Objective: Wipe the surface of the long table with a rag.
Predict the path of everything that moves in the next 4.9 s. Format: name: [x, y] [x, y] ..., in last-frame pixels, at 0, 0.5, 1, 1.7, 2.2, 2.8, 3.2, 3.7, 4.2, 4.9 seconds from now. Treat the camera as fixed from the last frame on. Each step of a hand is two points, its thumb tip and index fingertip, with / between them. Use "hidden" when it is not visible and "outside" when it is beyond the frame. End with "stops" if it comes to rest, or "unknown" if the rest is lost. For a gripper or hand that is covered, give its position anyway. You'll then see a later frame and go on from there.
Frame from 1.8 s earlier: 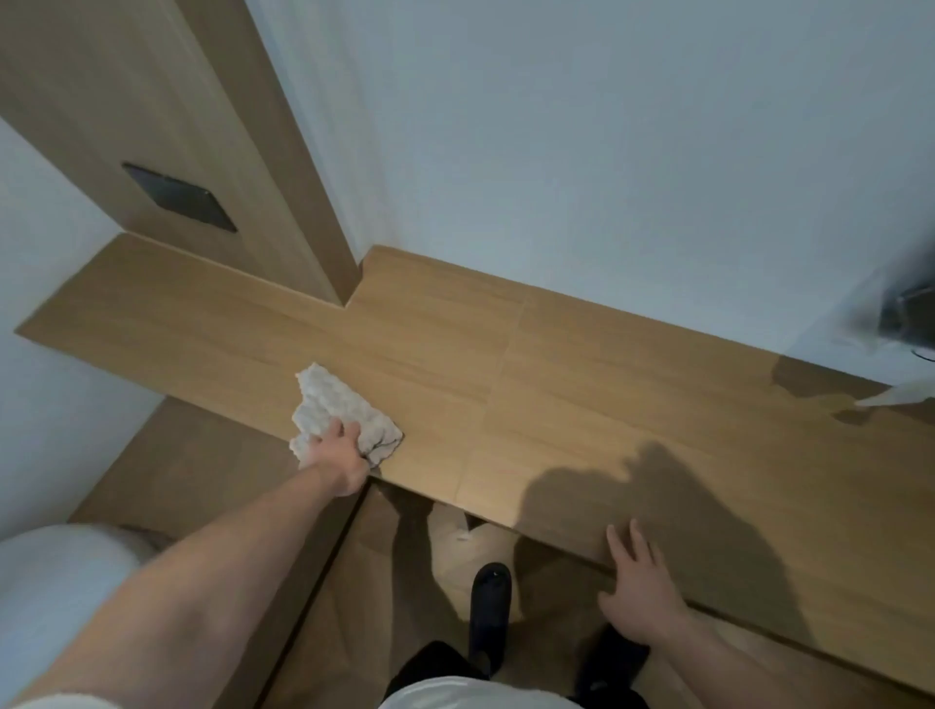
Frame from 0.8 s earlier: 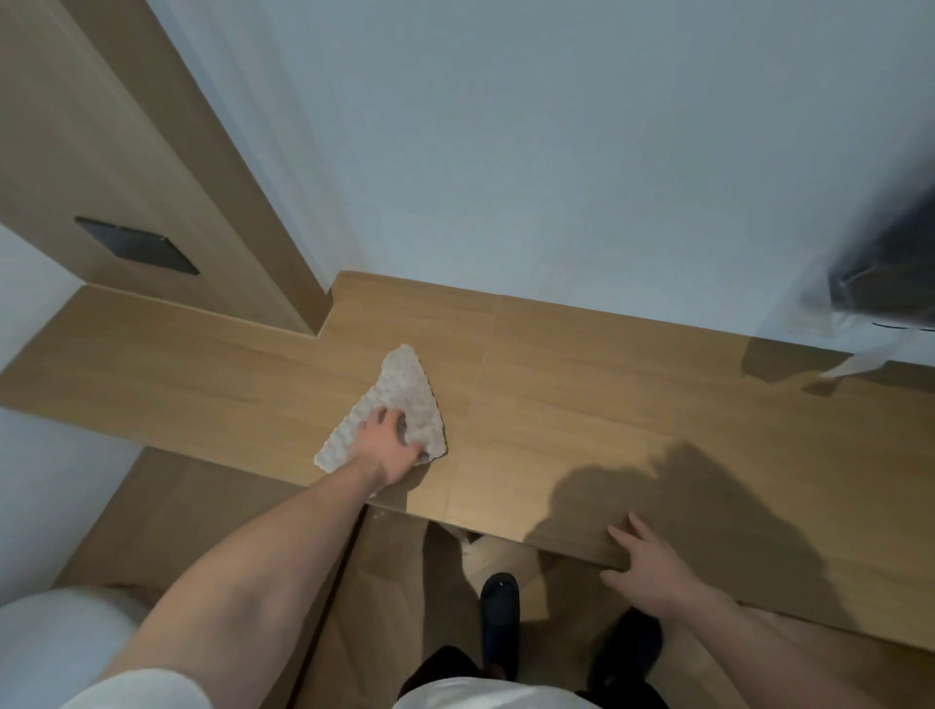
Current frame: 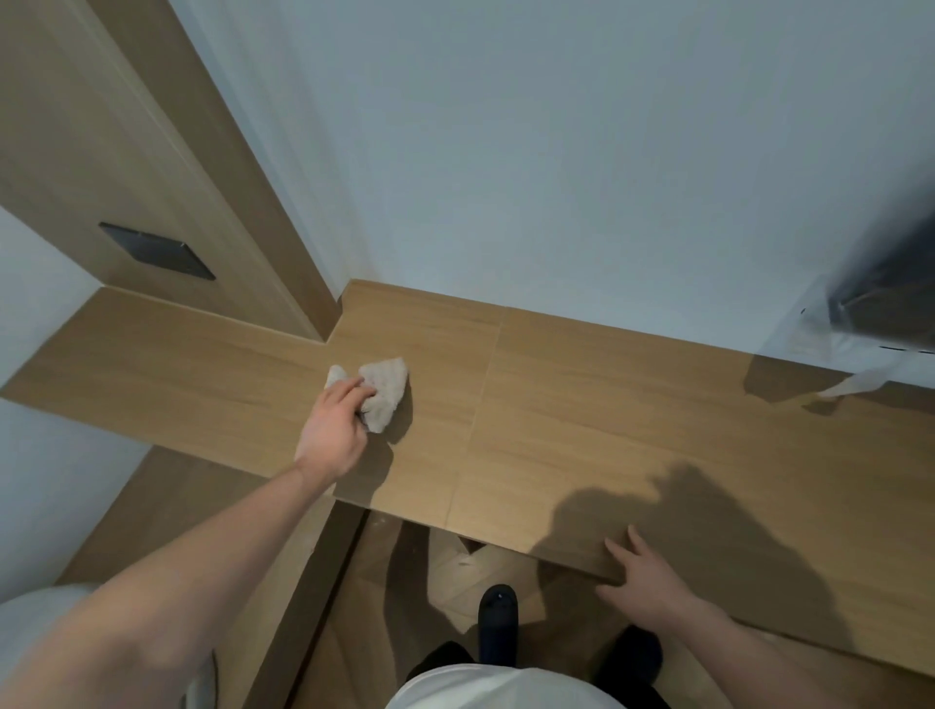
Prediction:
light grey rag: [371, 393] [401, 427] [520, 506] [605, 487] [641, 508] [644, 525] [848, 575] [869, 582] [816, 478] outside
left hand: [354, 417]/[371, 389] [446, 457]/[416, 425] [478, 519]/[515, 498] [640, 554]/[612, 514] [528, 546]/[509, 486] [547, 623]/[557, 558] [595, 583]/[609, 531] [677, 596]/[668, 547] [770, 552]/[761, 505] [811, 534]/[800, 489]
right hand: [594, 580]/[607, 533] [604, 594]/[618, 545] [612, 604]/[626, 554] [677, 634]/[698, 574] [637, 545]/[659, 497] [669, 595]/[653, 542] [868, 645]/[857, 603] [879, 656]/[873, 596] [868, 532]/[844, 489] outside

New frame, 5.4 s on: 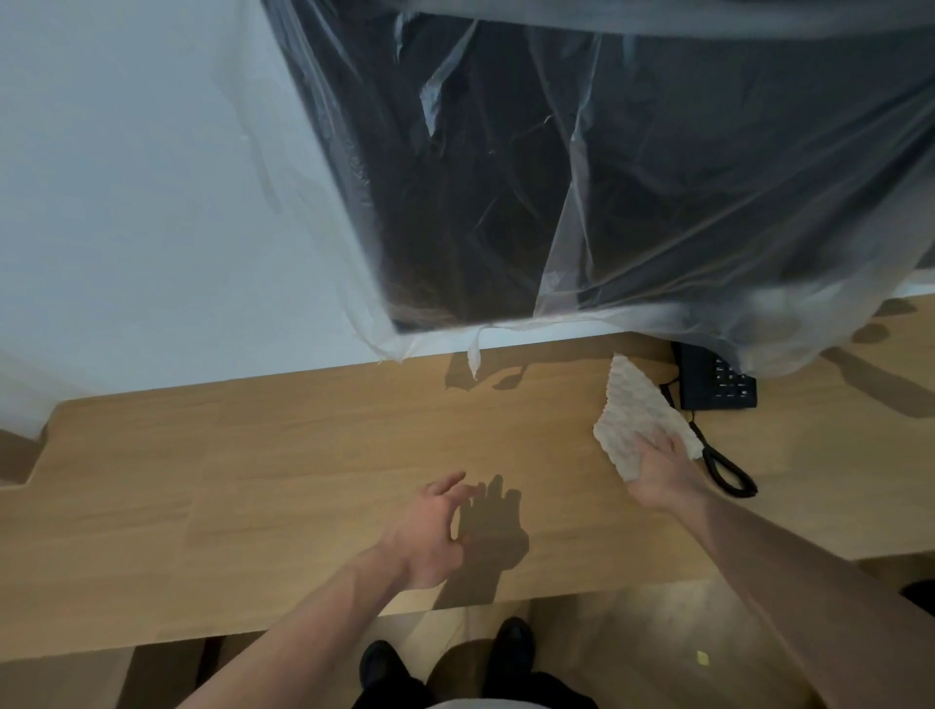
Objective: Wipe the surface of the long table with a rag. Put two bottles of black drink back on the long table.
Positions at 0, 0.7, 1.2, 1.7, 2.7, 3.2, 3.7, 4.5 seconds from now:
left hand: [472, 532]/[481, 482] [417, 685]/[437, 594] outside outside outside outside outside outside
right hand: [638, 481]/[637, 429] [562, 688]/[587, 603] outside outside unknown

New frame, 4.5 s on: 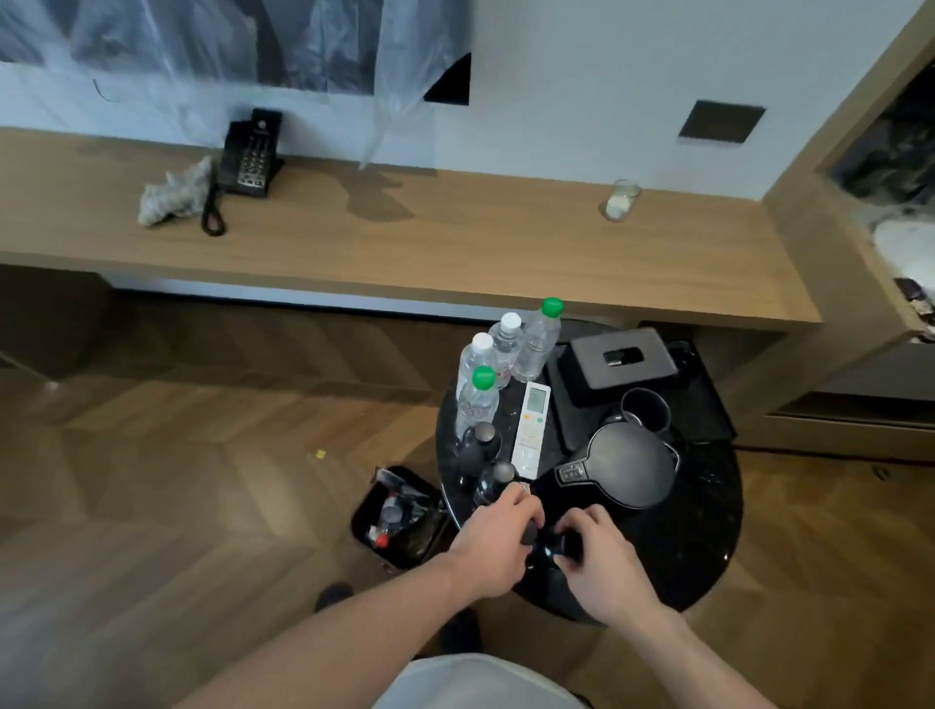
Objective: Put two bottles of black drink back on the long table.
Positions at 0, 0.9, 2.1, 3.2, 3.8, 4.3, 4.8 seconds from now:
black drink bottle: [527, 538] [147, 538] outside outside outside outside outside
black drink bottle: [561, 545] [270, 505] outside outside outside outside outside
left hand: [521, 547]/[537, 525] [112, 560]/[99, 530] outside outside outside outside outside
right hand: [557, 562]/[554, 539] [239, 513]/[226, 498] outside outside outside outside outside

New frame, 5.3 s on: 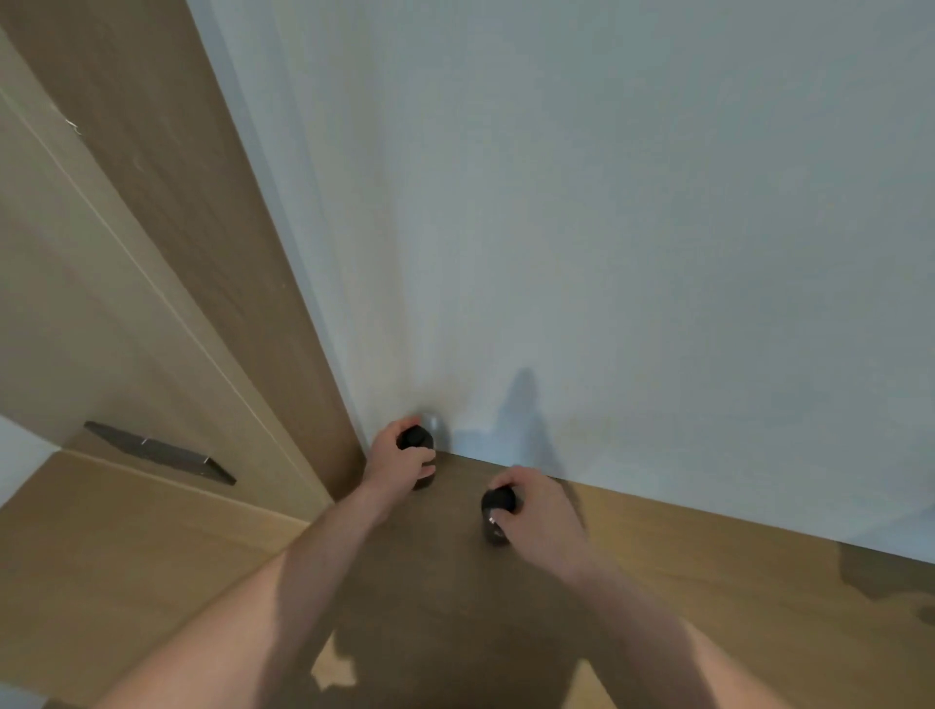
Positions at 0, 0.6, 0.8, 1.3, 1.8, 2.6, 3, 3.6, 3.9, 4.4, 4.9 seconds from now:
black drink bottle: [500, 513] [458, 455] stops
left hand: [428, 457]/[421, 422] [428, 458]/[428, 413] [421, 471]/[416, 416] [425, 610]/[443, 535] outside/[547, 666] unknown
right hand: [499, 511]/[491, 491] [464, 450]/[454, 429] [478, 463]/[459, 438] [545, 609]/[537, 547] outside/[678, 691] unknown

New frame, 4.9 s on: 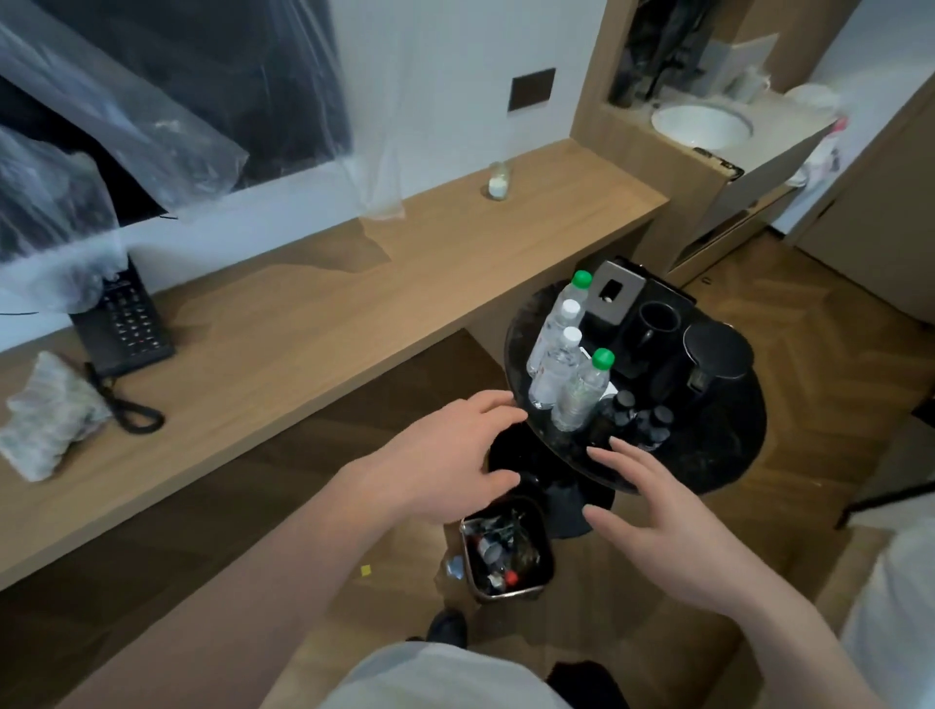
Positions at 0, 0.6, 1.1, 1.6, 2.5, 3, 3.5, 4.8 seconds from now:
black drink bottle: [615, 417] [615, 417] [619, 415] [605, 449] outside outside outside outside
black drink bottle: [650, 430] [650, 430] [657, 439] [638, 443] [380, 592] [127, 689] outside outside
left hand: [519, 468]/[527, 403] [614, 437]/[602, 391] [640, 434]/[638, 408] [629, 441]/[631, 430] outside outside outside unknown
right hand: [586, 505]/[587, 441] [668, 433]/[657, 399] [683, 445]/[656, 403] [666, 441]/[657, 424] [376, 630]/[353, 612] outside outside outside

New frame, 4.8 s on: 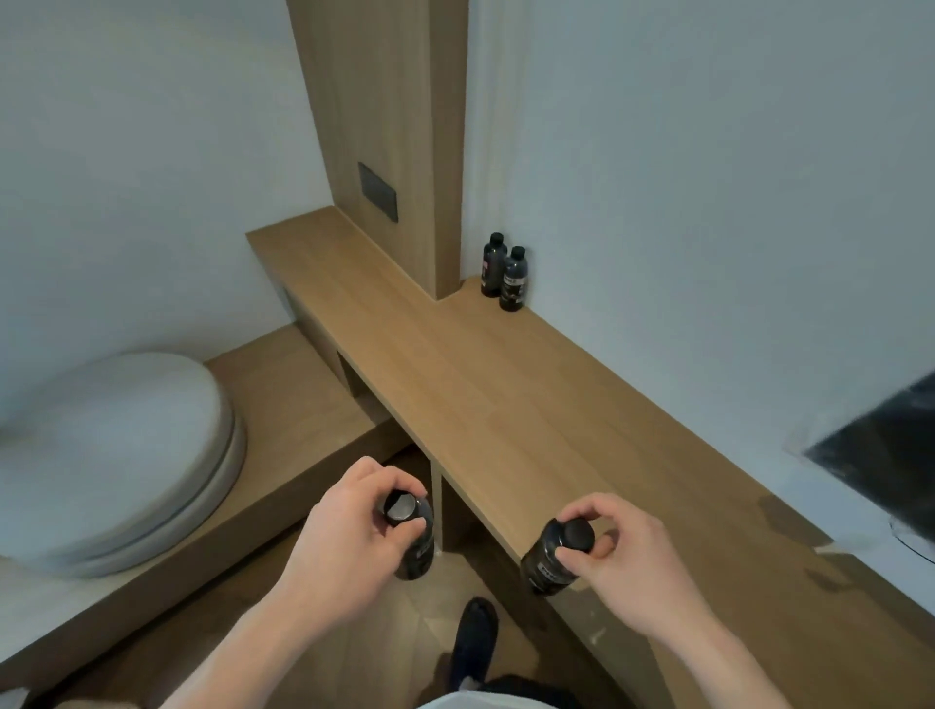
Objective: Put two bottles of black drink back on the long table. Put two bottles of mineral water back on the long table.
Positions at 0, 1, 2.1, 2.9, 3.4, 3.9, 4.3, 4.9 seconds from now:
black drink bottle: [411, 532] [461, 336] [531, 289] [531, 290] [531, 290] [531, 290] [531, 290] hidden
black drink bottle: [557, 554] [509, 395] [555, 322] [549, 306] [549, 306] [549, 306] [549, 306] hidden
left hand: [421, 523]/[424, 500] [463, 325]/[468, 319] [532, 270]/[543, 261] [490, 263]/[511, 251] [463, 303]/[492, 280] [470, 401]/[517, 365] [465, 693]/[545, 643] outside
right hand: [559, 547]/[560, 524] [505, 367]/[512, 353] [546, 292]/[560, 282] [542, 275]/[555, 252] [498, 309]/[534, 293] [504, 435]/[561, 416] outside outside

